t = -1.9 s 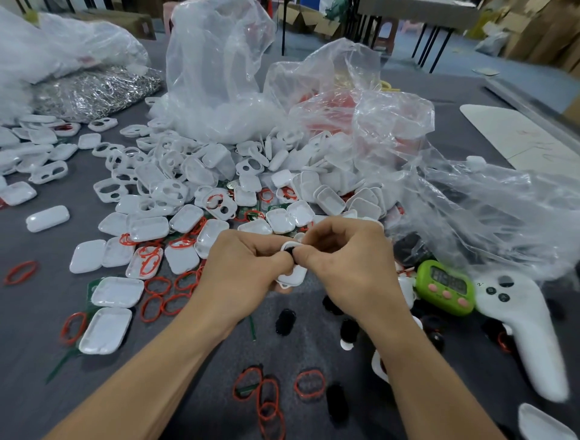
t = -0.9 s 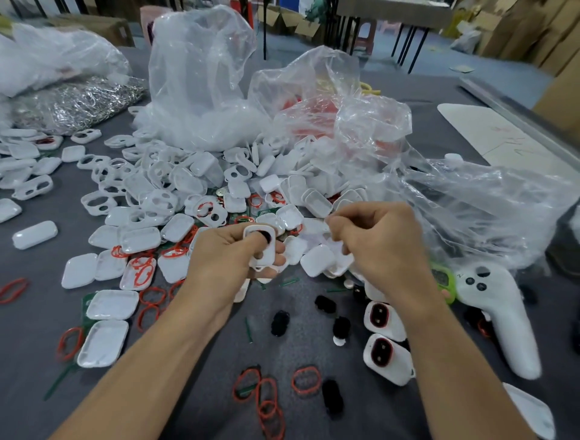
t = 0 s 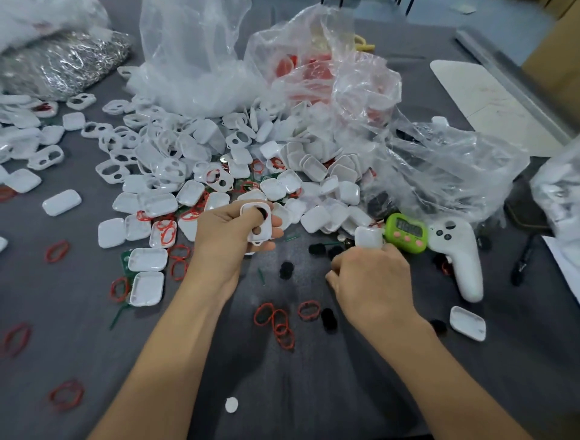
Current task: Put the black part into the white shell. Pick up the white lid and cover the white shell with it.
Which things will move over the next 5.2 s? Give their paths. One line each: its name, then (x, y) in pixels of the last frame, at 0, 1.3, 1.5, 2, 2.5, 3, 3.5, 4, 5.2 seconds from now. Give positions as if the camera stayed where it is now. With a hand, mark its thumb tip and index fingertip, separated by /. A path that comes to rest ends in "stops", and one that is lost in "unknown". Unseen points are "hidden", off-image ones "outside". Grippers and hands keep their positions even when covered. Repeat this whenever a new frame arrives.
white shell with cut-outs: (256, 222) (292, 237) (290, 238) (299, 240) (297, 243) (298, 237) (303, 231) (306, 228) (240, 195)
black oval part: (261, 213) (286, 233) (281, 238) (296, 243) (294, 245) (294, 240) (294, 230) (298, 225) (234, 190)
left hand: (258, 213)/(272, 209) (308, 263)/(299, 228) (314, 258)/(291, 225) (316, 247)/(297, 229) (314, 253)/(297, 232) (321, 250)/(297, 226) (311, 234)/(314, 209) (309, 241)/(305, 202) (232, 185)/(246, 178)
right hand: (328, 262)/(337, 271) (310, 240)/(311, 235) (311, 237)/(311, 232) (307, 227)/(307, 229) (309, 227)/(316, 243) (309, 223)/(324, 241) (318, 223)/(330, 248) (312, 232)/(325, 251) (308, 195)/(300, 189)

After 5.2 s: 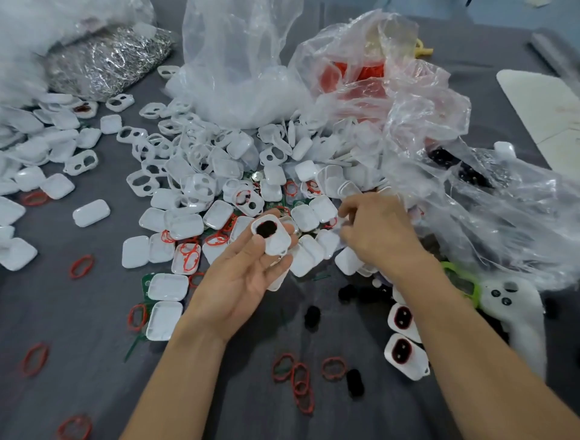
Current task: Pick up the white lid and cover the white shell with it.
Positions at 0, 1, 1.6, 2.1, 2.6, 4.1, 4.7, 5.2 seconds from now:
white shell with cut-outs: (271, 235) (318, 268) (323, 271) (322, 275) (326, 276) (282, 240) (282, 234) (280, 234)
black oval part: (266, 229) (314, 259) hidden hidden hidden hidden hidden hidden
thin translucent white cover: hidden (325, 275) (325, 271) (321, 272) (326, 273) (281, 239) (281, 232) (279, 232)
left hand: (264, 228)/(279, 212) (328, 277)/(328, 245) (333, 285)/(333, 249) (328, 280)/(335, 251) (331, 276)/(338, 252) (279, 239)/(289, 217) (278, 224)/(296, 211) (274, 232)/(297, 213)
right hand: (344, 228)/(336, 219) (341, 275)/(339, 275) (356, 273)/(353, 284) (360, 286)/(330, 262) (355, 297)/(328, 261) (374, 225)/(358, 212) (300, 199)/(279, 183) (290, 206)/(286, 216)

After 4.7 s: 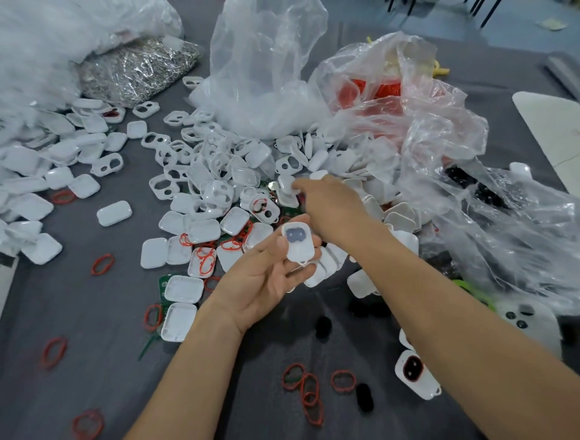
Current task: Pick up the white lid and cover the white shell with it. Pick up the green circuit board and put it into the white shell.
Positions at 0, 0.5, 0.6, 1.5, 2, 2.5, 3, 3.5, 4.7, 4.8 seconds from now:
white shell with cut-outs: (298, 242) (296, 243) (292, 242) (299, 248) (305, 265) (309, 276) (320, 276) stops
thin translucent white cover: (297, 240) (295, 241) (291, 240) (299, 246) (304, 263) (309, 273) (316, 283) hidden hidden hidden
green circuit board: hidden hidden hidden hidden (362, 274) (353, 308) (327, 271) (323, 276) stops
left hand: (296, 233)/(312, 221) (292, 240)/(312, 222) (290, 240)/(310, 222) (297, 249)/(311, 224) (304, 266)/(319, 237) (305, 268)/(332, 248) (315, 258)/(338, 255) (320, 262)/(338, 259) (323, 268)/(338, 258) (323, 269)/(338, 258)
right hand: (314, 209)/(294, 192) (304, 216)/(301, 225) (295, 210)/(286, 215) (373, 270)/(371, 264) (364, 279)/(375, 275) (362, 303)/(343, 291) (339, 260)/(333, 257) (335, 261)/(326, 264) (326, 259)/(323, 255) (327, 259)/(322, 253)

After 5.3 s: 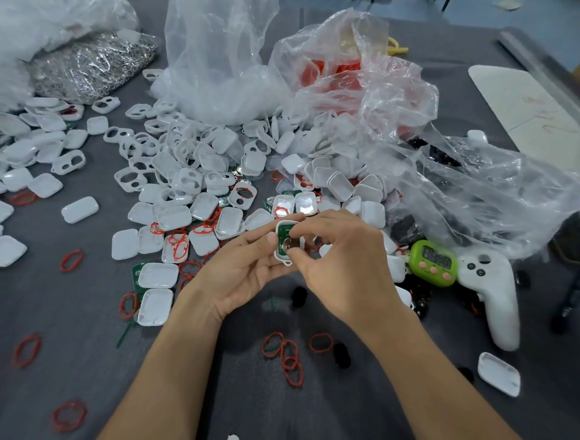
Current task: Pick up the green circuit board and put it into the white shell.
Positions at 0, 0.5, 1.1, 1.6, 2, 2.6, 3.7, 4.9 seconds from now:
thin translucent white cover: hidden (281, 234) (281, 238) (282, 240) (282, 242) (283, 248) (286, 246) hidden
green circuit board: (288, 239) (292, 234) (288, 239) (290, 236) (294, 225) (345, 241) (321, 242) (285, 244)
left hand: (283, 232)/(303, 219) (282, 229)/(303, 220) (283, 232)/(304, 220) (283, 227)/(304, 219) (281, 224)/(305, 221) (290, 252)/(304, 223) (274, 220)/(308, 223) (258, 208)/(305, 220)
right hand: (291, 248)/(287, 238) (295, 242)/(297, 237) (294, 246)/(296, 242) (292, 241)/(295, 239) (294, 234)/(297, 228) (346, 248)/(349, 241) (320, 252)/(326, 243) (288, 252)/(290, 248)

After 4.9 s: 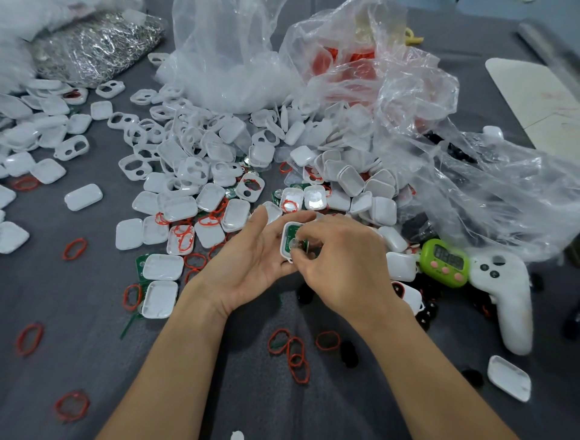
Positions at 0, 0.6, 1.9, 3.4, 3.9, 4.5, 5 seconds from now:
white shell with cut-outs: (292, 241) (292, 241) (292, 249) stops
green circuit board: (294, 239) (293, 239) (292, 245) (295, 250) (295, 249) (293, 252) (296, 247)
left hand: (267, 201)/(315, 215) (269, 198)/(316, 214) (303, 251)/(318, 229) (306, 256)/(325, 233) (305, 255)/(325, 230) (295, 253)/(321, 233) (297, 250)/(322, 232)
right hand: (297, 247)/(299, 243) (294, 248)/(297, 241) (298, 238)/(285, 225) (301, 244)/(291, 225) (300, 243)/(290, 228) (301, 242)/(288, 226) (292, 261)/(287, 226)

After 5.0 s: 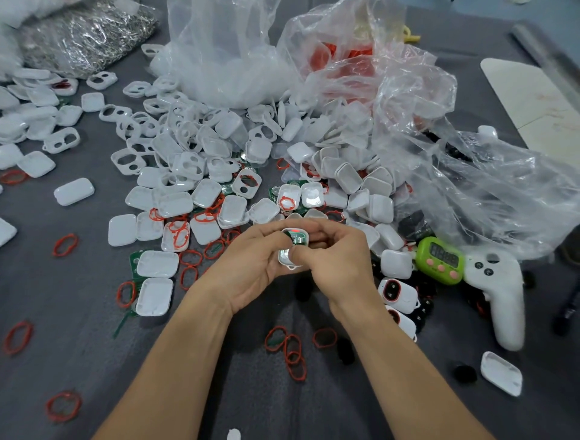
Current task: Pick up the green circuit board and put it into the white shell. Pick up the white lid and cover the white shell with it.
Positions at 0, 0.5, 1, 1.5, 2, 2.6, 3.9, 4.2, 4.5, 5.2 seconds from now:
white shell with cut-outs: (293, 248) (294, 246) (286, 237) (286, 237) (286, 235) (292, 229) (318, 233) stops
green circuit board: (294, 244) (295, 244) (287, 235) (287, 235) (286, 233) hidden hidden hidden hidden hidden
white rounded lid: hidden (339, 245) (339, 245) (340, 246) (307, 229) (294, 225) (323, 232) stops
left hand: (295, 248)/(320, 229) (298, 243)/(319, 226) (292, 243)/(308, 220) (292, 243)/(309, 220) (285, 225)/(302, 215) (292, 226)/(310, 209) (316, 246)/(322, 214) (315, 240)/(323, 212) (314, 236)/(320, 208) (310, 240)/(317, 213)
right hand: (290, 259)/(285, 223) (357, 228)/(348, 209) (352, 244)/(343, 218) (342, 265)/(326, 226) (299, 228)/(310, 231) (277, 225)/(302, 219) (326, 239)/(330, 213) (323, 232)/(331, 210) (321, 245)/(325, 208) (316, 249)/(327, 213)

